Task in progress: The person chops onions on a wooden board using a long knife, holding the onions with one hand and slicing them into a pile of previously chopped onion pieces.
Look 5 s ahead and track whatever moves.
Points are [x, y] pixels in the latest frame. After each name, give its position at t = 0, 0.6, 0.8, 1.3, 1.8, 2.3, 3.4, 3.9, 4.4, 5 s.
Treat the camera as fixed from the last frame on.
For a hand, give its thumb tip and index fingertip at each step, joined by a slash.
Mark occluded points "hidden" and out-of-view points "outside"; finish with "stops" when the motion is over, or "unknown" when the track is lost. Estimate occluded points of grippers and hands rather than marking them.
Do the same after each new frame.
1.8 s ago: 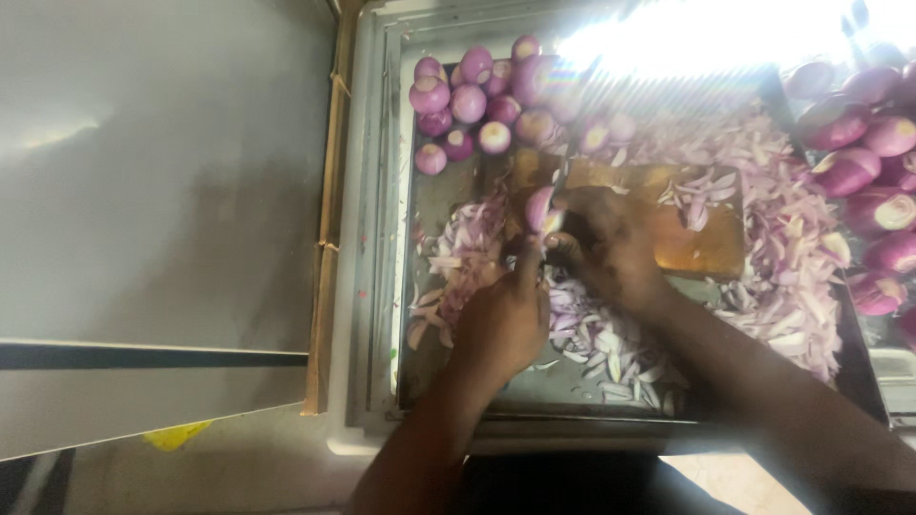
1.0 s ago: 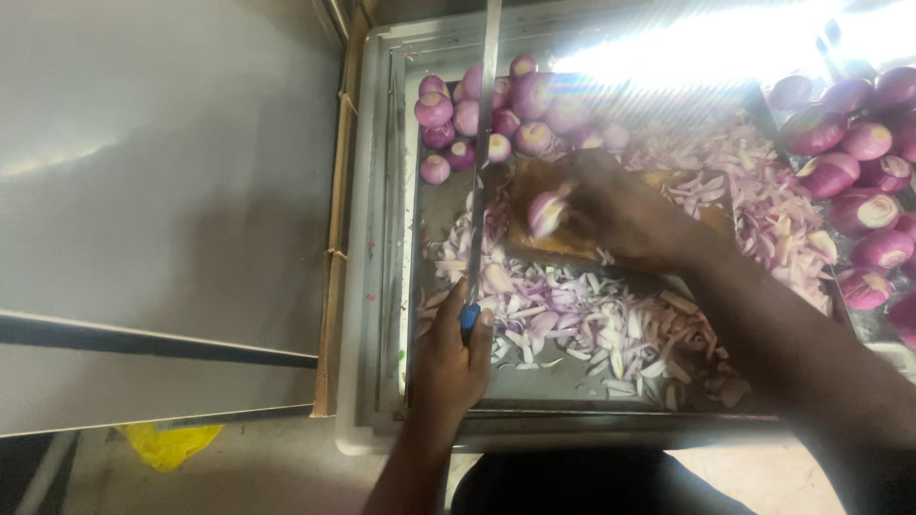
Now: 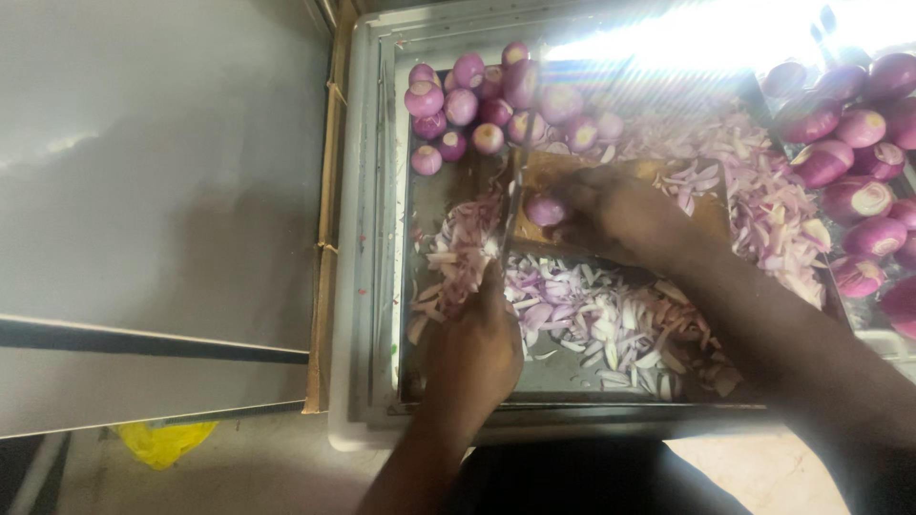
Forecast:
long knife with blue handle: [508, 232] [533, 223] [535, 227] [537, 213] [542, 207] [546, 200] [526, 239] [544, 237] [549, 220] [544, 220]
peeled red onion piece: [545, 210] [555, 212] [551, 208] [551, 212] [554, 210] [555, 202] [547, 217] [551, 233] [558, 225] [556, 225]
left hand: [508, 315]/[489, 264] [520, 319]/[506, 250] [521, 322]/[506, 262] [531, 290]/[507, 235] [539, 266]/[517, 221] [542, 266]/[521, 205] [531, 318]/[503, 255] [551, 312]/[536, 250] [542, 300]/[527, 238] [538, 289]/[524, 228]
right hand: [562, 233]/[547, 184] [568, 232]/[556, 202] [569, 227]/[553, 200] [567, 231]/[556, 200] [566, 229]/[558, 201] [571, 220]/[566, 192] [557, 235]/[549, 197] [567, 248]/[569, 231] [570, 245]/[573, 221] [569, 243]/[570, 223]

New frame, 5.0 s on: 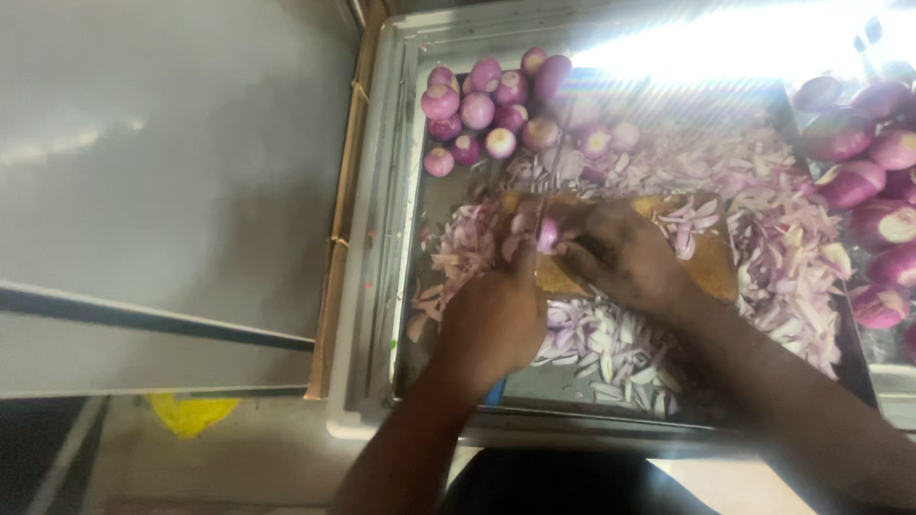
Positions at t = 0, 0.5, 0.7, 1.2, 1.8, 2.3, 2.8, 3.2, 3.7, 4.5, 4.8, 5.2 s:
long knife with blue handle: [537, 229] [534, 225] [521, 242] [529, 235] [531, 235] [537, 232] [545, 227] [551, 236] [559, 233] [565, 223] [532, 231] [531, 221]
peeled red onion piece: [548, 235] [545, 232] [540, 243] [539, 242] [540, 242] [545, 238] [552, 238] [558, 239] [566, 240] [571, 232] [549, 230] [546, 228]
left hand: [527, 299]/[518, 236] [535, 294]/[521, 243] [523, 302]/[503, 248] [525, 307]/[511, 257] [525, 299]/[515, 245] [529, 301]/[522, 253] [543, 299]/[531, 250] [554, 296]/[539, 234] [560, 297]/[550, 230] [562, 291]/[551, 235] [538, 289]/[518, 237] [526, 286]/[520, 235]
right hand: [560, 254]/[562, 233] [555, 255]/[553, 220] [549, 263]/[547, 235] [551, 259]/[548, 234] [556, 258]/[551, 235] [555, 258]/[559, 240] [567, 260]/[564, 240] [576, 254]/[576, 237] [577, 255]/[577, 236] [576, 253]/[583, 234] [557, 248]/[557, 229] [561, 255]/[550, 234]

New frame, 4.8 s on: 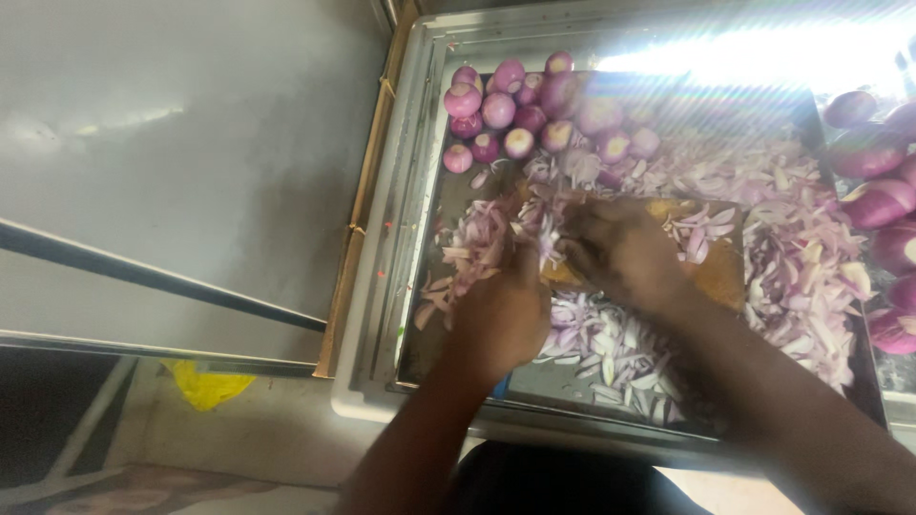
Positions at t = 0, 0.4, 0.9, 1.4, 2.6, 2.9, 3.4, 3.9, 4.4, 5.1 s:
long knife with blue handle: [541, 229] [541, 220] [468, 237] [570, 236] [444, 210] [450, 211] [471, 214] [461, 218] [478, 220] [503, 245]
peeled red onion piece: hidden hidden hidden hidden [605, 162] [591, 163] [569, 164] [527, 302] [520, 309] [558, 249]
left hand: [544, 285]/[527, 235] [532, 282]/[530, 233] [489, 316]/[463, 276] [559, 344]/[546, 298] [476, 307]/[457, 273] [483, 306]/[460, 274] [493, 304]/[474, 272] [485, 301]/[469, 270] [493, 305]/[477, 271] [505, 343]/[491, 295]
right hand: [565, 247]/[566, 228] [568, 254]/[559, 233] [524, 257]/[519, 216] [571, 257]/[561, 256] [497, 301]/[490, 252] [543, 157]/[541, 156] [560, 191]/[554, 168] [540, 310]/[531, 265] [523, 315]/[510, 292] [555, 278]/[551, 241]

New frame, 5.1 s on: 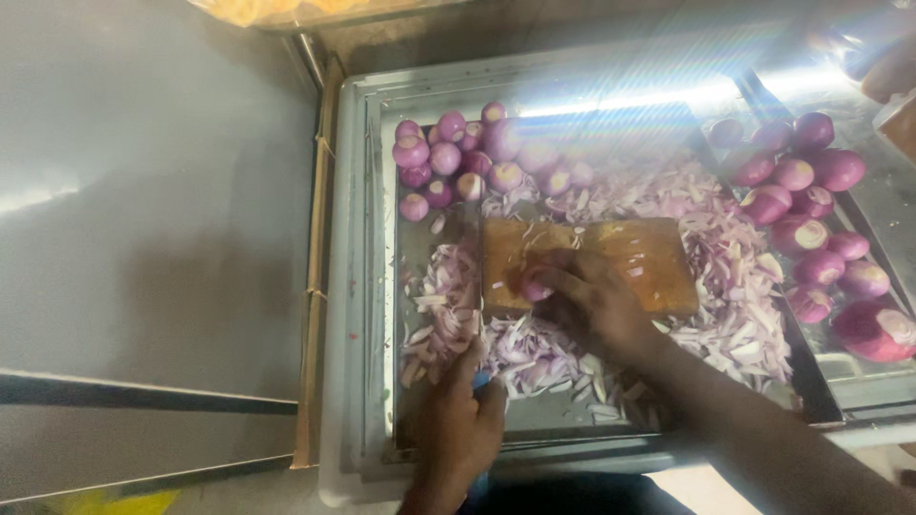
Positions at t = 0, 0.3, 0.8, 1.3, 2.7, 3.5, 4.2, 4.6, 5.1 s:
long knife with blue handle: [479, 286] [488, 282] [513, 285] [507, 291] [515, 286] [487, 277] [478, 280] [517, 304] [526, 310]
peeled red onion piece: [538, 283] [533, 280] [536, 270] [533, 262] [531, 265] [544, 250] [536, 272] [533, 292] [534, 293]
left hand: [497, 383]/[475, 337] [491, 376]/[467, 329] [514, 368]/[494, 301] [510, 389]/[492, 331] [512, 372]/[495, 315] [490, 344]/[473, 302] [501, 375]/[475, 332] [529, 374]/[506, 321] [538, 405]/[513, 349]
right hand: [539, 311]/[533, 276] [534, 301]/[532, 257] [542, 297]/[547, 252] [539, 280]/[544, 244] [537, 284]/[540, 248] [537, 264]/[528, 228] [535, 304]/[541, 257] [542, 316]/[541, 279] [544, 310]/[541, 278]

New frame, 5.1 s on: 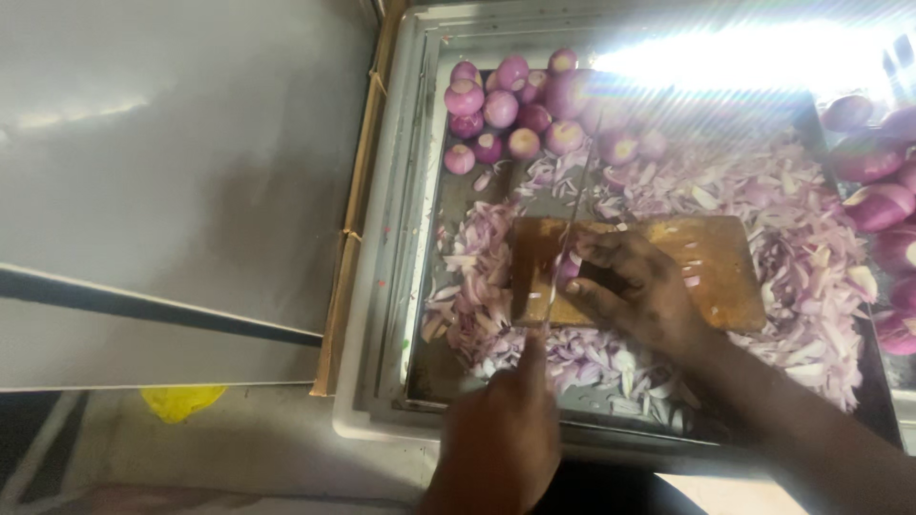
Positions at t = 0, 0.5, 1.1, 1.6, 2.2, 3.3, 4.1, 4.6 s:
long knife with blue handle: [555, 286] [555, 257] [549, 271] [560, 276] [562, 268] [557, 276] [555, 292] [563, 269]
left hand: [552, 386]/[535, 325] [551, 335]/[542, 285] [550, 359]/[533, 310] [561, 370]/[545, 323] [553, 354]/[547, 301] [558, 367]/[541, 312] [546, 395]/[532, 329] [556, 337]/[546, 286]

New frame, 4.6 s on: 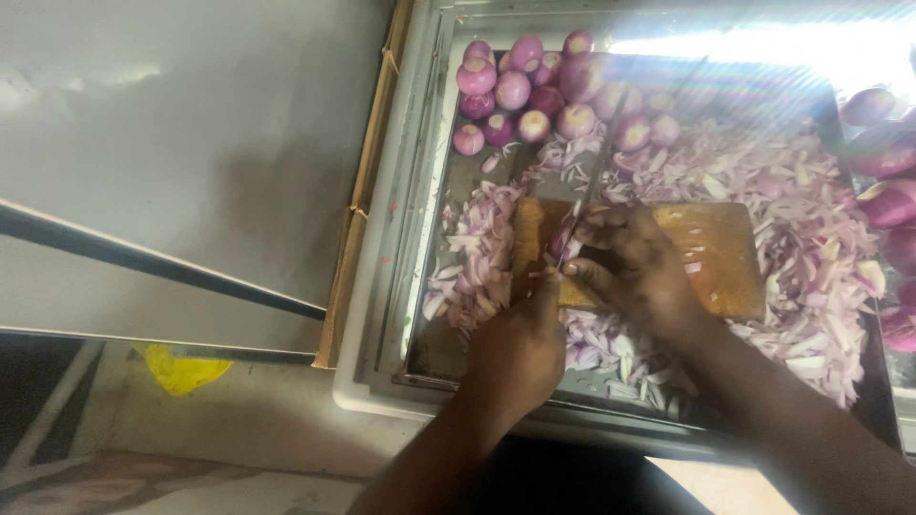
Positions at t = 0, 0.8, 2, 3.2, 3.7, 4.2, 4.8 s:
long knife with blue handle: [567, 250] [563, 257] [540, 272] [560, 256] [567, 250] [581, 240] [575, 244]
peeled red onion piece: [568, 248] [572, 245] [577, 267] [579, 257] [582, 255] [590, 255] [583, 249]
left hand: [556, 317]/[549, 267] [560, 331]/[544, 280] [527, 368]/[511, 309] [543, 337]/[535, 275] [554, 325]/[546, 268] [566, 314]/[560, 269] [560, 313]/[555, 255]
right hand: [571, 269]/[579, 234] [571, 268]/[578, 230] [584, 300]/[572, 261] [587, 284]/[588, 255] [586, 277]/[587, 242] [594, 276]/[596, 243] [592, 272]/[592, 235]

